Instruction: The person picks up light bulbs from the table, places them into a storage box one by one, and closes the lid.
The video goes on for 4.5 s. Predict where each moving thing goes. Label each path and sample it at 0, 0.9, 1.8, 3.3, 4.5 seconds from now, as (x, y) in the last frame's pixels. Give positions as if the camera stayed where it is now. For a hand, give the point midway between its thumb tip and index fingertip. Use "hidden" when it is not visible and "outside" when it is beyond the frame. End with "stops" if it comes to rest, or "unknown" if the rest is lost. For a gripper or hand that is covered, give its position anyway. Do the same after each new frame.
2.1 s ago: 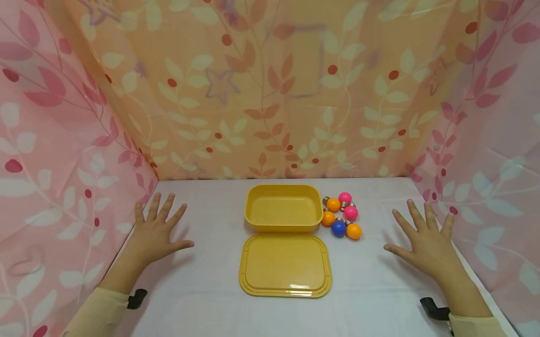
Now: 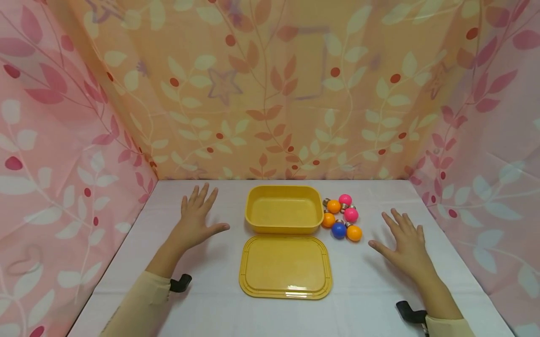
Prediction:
left hand: (221, 209) (238, 205) (246, 209) (248, 212) unknown
right hand: (377, 230) (369, 227) (361, 226) (355, 233) (358, 229)

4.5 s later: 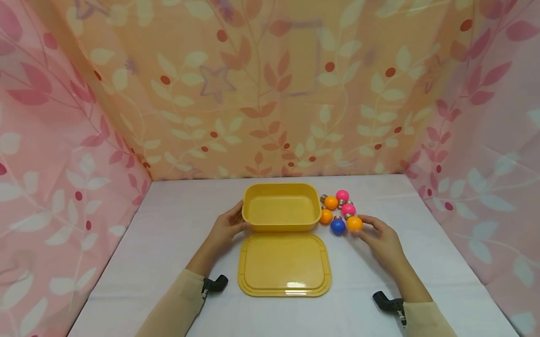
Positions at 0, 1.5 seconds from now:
orange light bulb: (354, 224) (299, 178)
right hand: (356, 225) (298, 177)

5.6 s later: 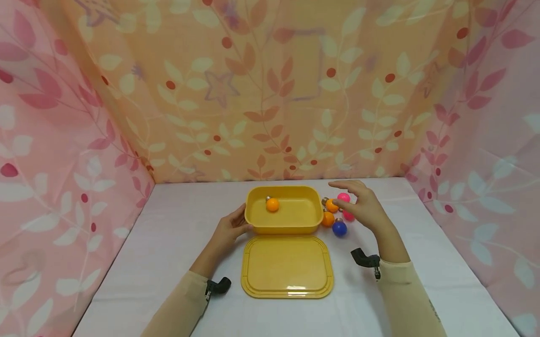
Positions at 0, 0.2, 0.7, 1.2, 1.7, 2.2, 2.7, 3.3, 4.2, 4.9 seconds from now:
pink light bulb: (348, 215) (348, 215) (348, 215) (348, 215) (350, 213) (351, 213) (352, 211) (354, 203) (344, 198) (326, 190)
right hand: (331, 193) (339, 193) (352, 199) (351, 207) (350, 210) (350, 210) (351, 208) (352, 201) (342, 197) (324, 188)

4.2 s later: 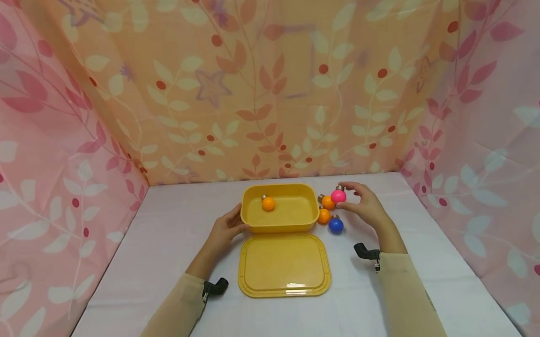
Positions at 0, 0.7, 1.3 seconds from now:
pink light bulb: (338, 196) (321, 188) (298, 188)
right hand: (338, 194) (319, 185) (292, 186)

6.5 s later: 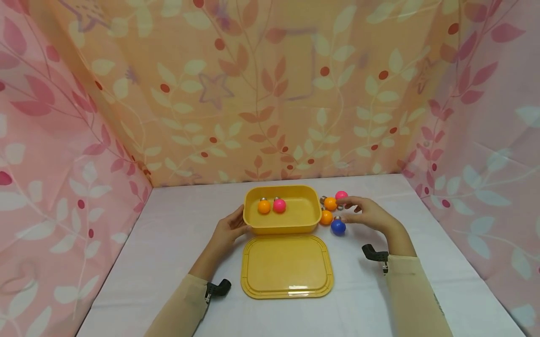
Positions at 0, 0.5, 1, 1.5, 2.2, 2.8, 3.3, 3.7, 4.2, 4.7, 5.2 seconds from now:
blue light bulb: (338, 227) (338, 227) (338, 226) (338, 226) (341, 221) (342, 211) (335, 205) (326, 201) (313, 191) (298, 192) (294, 199)
right hand: (338, 212) (338, 221) (337, 223) (335, 224) (338, 221) (340, 210) (333, 204) (325, 200) (309, 191) (294, 191) (290, 199)

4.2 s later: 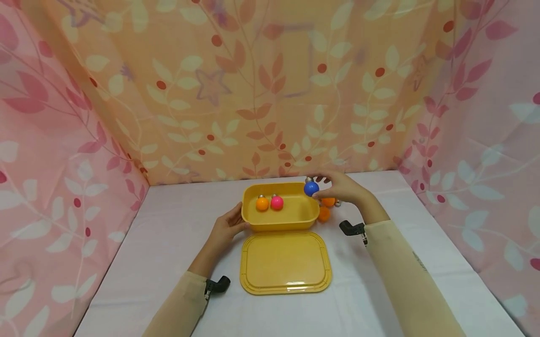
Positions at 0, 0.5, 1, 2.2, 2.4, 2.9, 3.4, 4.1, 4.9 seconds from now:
blue light bulb: (311, 188) (296, 189) (292, 196) (288, 200) (293, 198) stops
right hand: (307, 188) (292, 188) (288, 196) (281, 195) (281, 190) (287, 187) (307, 192) (321, 199) (322, 211)

